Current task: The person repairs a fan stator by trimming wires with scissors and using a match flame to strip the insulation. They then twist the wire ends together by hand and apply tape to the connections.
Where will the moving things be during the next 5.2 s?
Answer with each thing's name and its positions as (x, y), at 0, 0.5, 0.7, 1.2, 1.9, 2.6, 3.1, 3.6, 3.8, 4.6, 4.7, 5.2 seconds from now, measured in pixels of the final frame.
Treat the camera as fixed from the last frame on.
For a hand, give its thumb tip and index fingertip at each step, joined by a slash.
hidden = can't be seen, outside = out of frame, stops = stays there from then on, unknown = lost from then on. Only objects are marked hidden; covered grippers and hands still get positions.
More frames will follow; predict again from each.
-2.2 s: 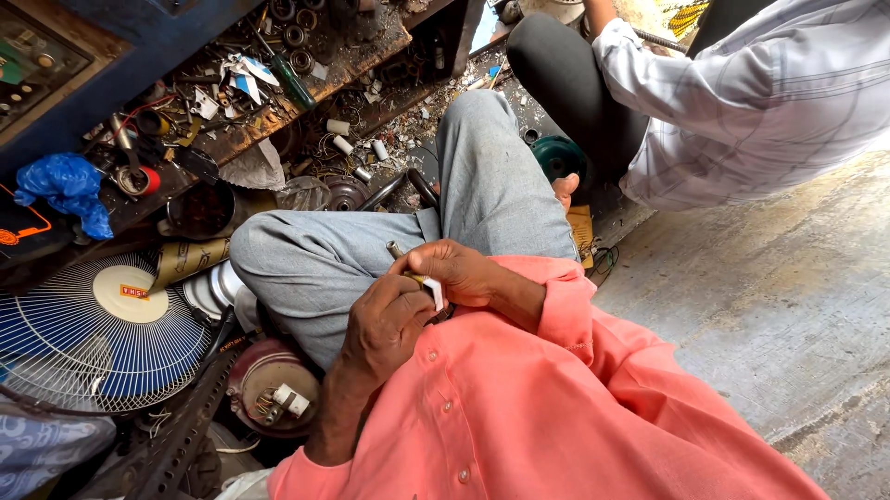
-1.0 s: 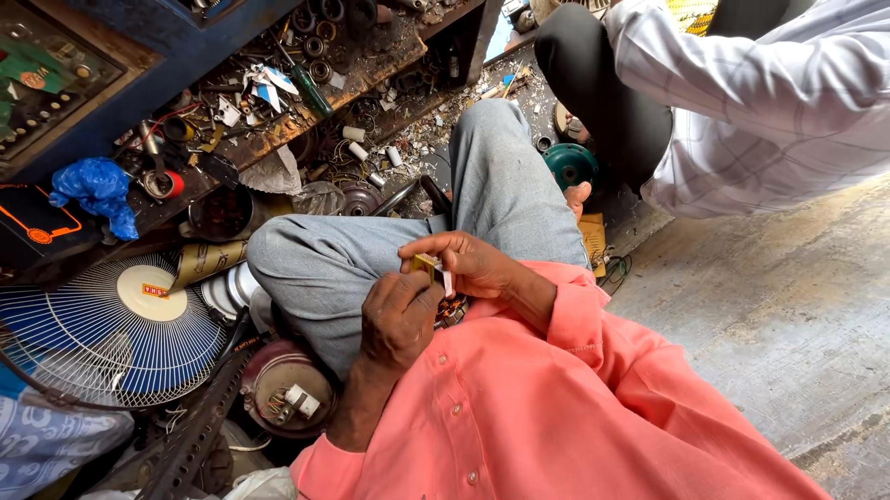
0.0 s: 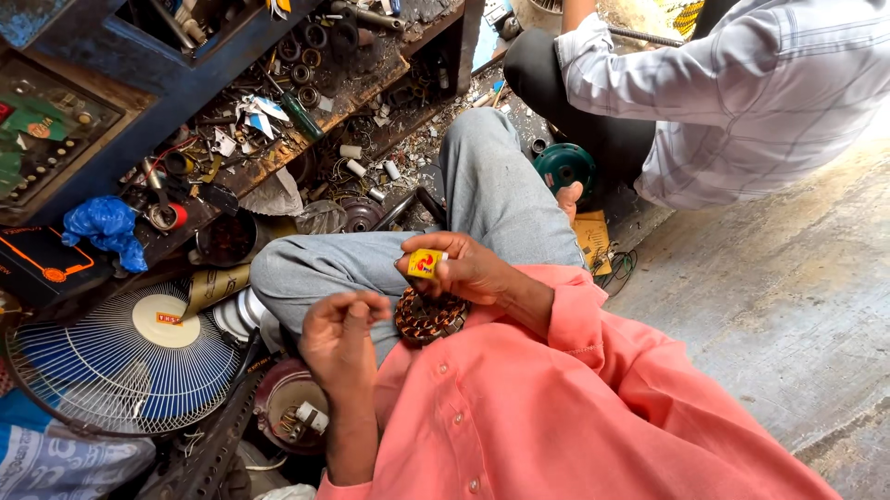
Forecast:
copper-wound fan stator with shaft: (430, 315) (424, 315) (424, 315) (424, 315) (430, 279) (433, 278) (428, 280) stops
yellow matchbox: (424, 262) (410, 255) (403, 256) hidden hidden hidden hidden hidden hidden hidden hidden hidden
wooden matchstick: (381, 310) (369, 276) (345, 265) (292, 240) (402, 269) (413, 268) (414, 269) (409, 257) stops
left hand: (364, 305)/(356, 295) (367, 281)/(358, 275) (362, 289)/(360, 285) (289, 254)/(286, 250) (391, 270)/(393, 266) (403, 267)/(401, 267) (403, 268)/(402, 268) (398, 258)/(401, 260) stops
right hand: (442, 270)/(405, 248) (425, 266)/(400, 248) (417, 266)/(401, 239) (339, 109)/(358, 71) (396, 224)/(404, 246) (398, 225)/(407, 244) (393, 226)/(400, 246) (401, 203)/(391, 215) (405, 199)/(392, 213) (403, 196)/(389, 217) (402, 197)/(388, 217) (410, 190)/(391, 211)

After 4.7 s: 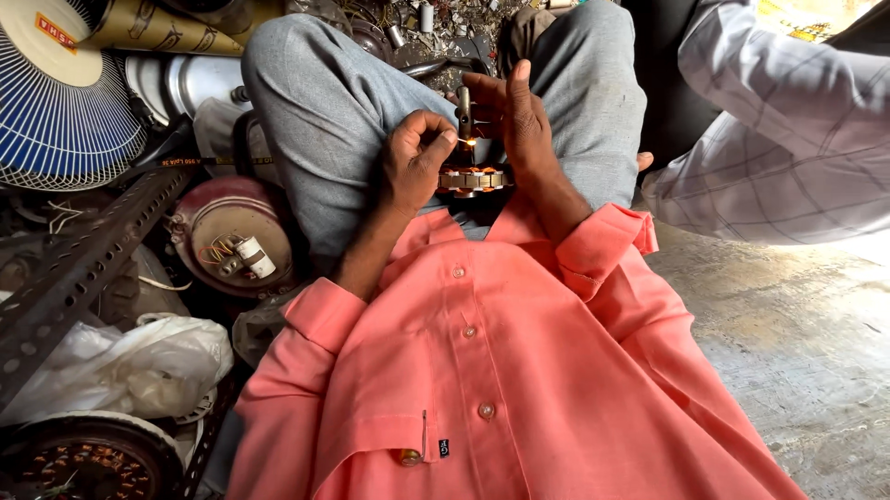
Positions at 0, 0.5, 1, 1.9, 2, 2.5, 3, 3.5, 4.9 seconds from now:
wooden matchstick: (463, 140) (467, 142) (468, 146) (467, 144) (467, 145) (470, 145) stops
left hand: (451, 134)/(451, 137) (456, 136)/(457, 138) (458, 138)/(458, 141) (458, 138)/(458, 141) (458, 138)/(458, 141) (458, 140)/(462, 140) (466, 146)/(463, 118) (465, 147)/(459, 114) (465, 142)/(458, 111)
right hand: (529, 67)/(465, 77) (536, 63)/(471, 71) (538, 65)/(472, 73) (536, 64)/(470, 73) (536, 65)/(470, 74) (541, 66)/(471, 73) (540, 67)/(470, 75) (546, 66)/(469, 74) (553, 68)/(468, 75)

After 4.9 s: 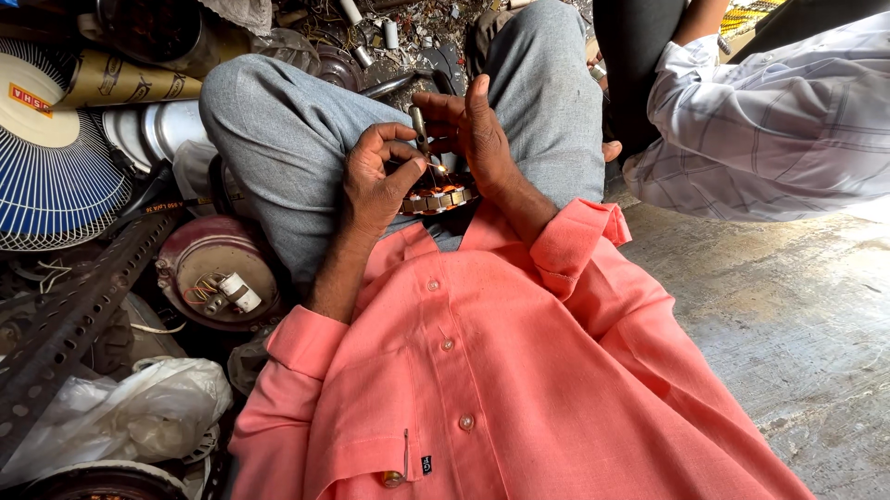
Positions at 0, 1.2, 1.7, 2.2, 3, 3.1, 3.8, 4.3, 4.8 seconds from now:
left hand: (422, 163)/(411, 134) (427, 167)/(417, 133) (428, 168)/(418, 132) (426, 166)/(414, 130) (415, 150)/(396, 115) (414, 151)/(394, 115) (431, 168)/(417, 124) stops

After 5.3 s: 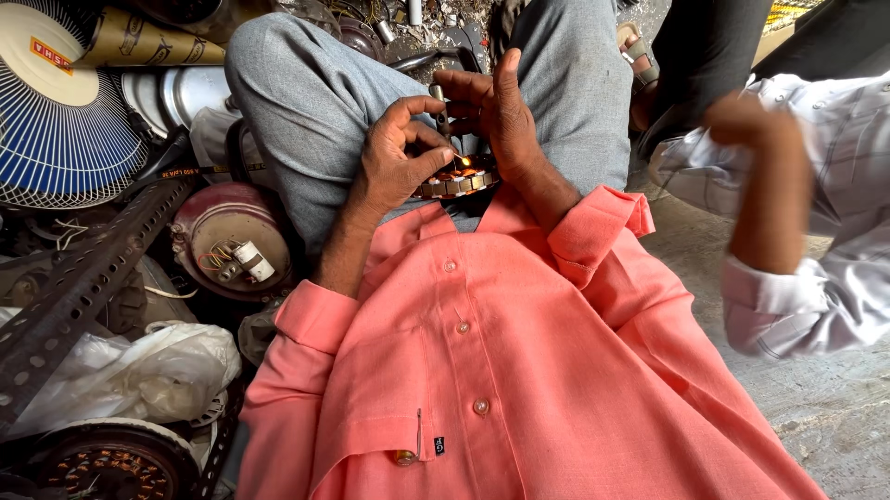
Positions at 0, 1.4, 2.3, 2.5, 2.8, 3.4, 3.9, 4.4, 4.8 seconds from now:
copper-wound fan stator with shaft: (456, 181) (449, 178) (453, 225) (452, 228) (439, 209) (435, 213) (440, 216) (445, 210) (438, 213)
left hand: (449, 153)/(440, 106) outside (462, 214)/(446, 204) (455, 210)/(447, 211) (430, 217)/(418, 198) (374, 180)/(372, 171) (326, 62)/(288, 11) (311, 43)/(278, 2) (313, 44)/(279, 7)
right hand: (520, 60)/(441, 74) (513, 56)/(440, 75) (423, 139)/(417, 159) (429, 141)/(421, 155) (433, 138)/(424, 144) (450, 116)/(417, 144) (450, 104)/(409, 143) stops

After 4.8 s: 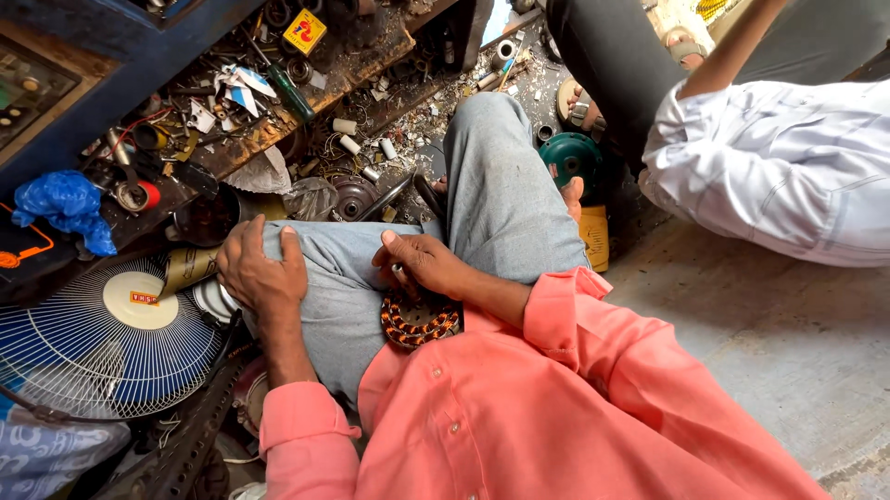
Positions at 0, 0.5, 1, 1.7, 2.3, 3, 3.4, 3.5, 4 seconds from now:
copper-wound fan stator with shaft: (420, 318) (423, 323) (420, 320) (415, 303) (399, 289) (363, 320) (376, 327) (386, 328) (428, 314)
left hand: (290, 233)/(261, 219) (294, 232)/(269, 219) (294, 214)/(269, 201) (275, 232)/(249, 222) (361, 298)/(374, 259) (342, 372)/(318, 287) (308, 345)/(360, 310) (319, 342)/(369, 308) (394, 342)/(376, 304)
right hand: (389, 233)/(378, 269) (392, 236)/(380, 272) (382, 240)/(373, 276) (397, 195)/(393, 248) (431, 180)/(383, 231) (411, 304)/(406, 297) (394, 287)/(391, 275) (388, 288)/(381, 275) (421, 253)/(417, 264)

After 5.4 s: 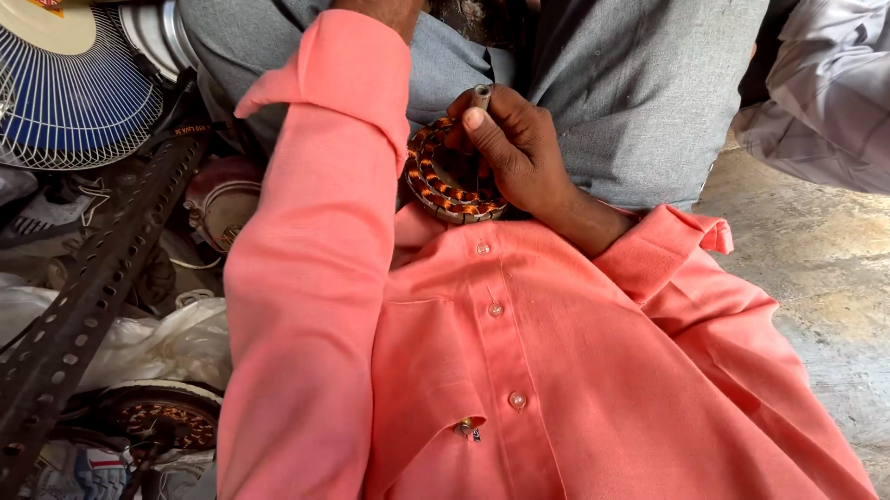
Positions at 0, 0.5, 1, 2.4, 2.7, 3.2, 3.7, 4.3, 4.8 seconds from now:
copper-wound fan stator with shaft: (456, 172) (470, 173) (470, 173) (477, 146) (486, 123) (487, 128) (470, 133) (495, 124) (486, 110)
small grey scrap of sandpaper: hidden hidden (497, 138) (357, 212) (410, 208) (515, 198) (359, 12) hidden hidden
right hand: (475, 108)/(458, 118) (567, 54)/(528, 17) (528, 122)/(518, 95) (499, 65)/(478, 99) (504, 73)/(469, 81) (504, 73)/(481, 86) (508, 50)/(475, 78) (518, 50)/(502, 65) (504, 63)/(497, 78)

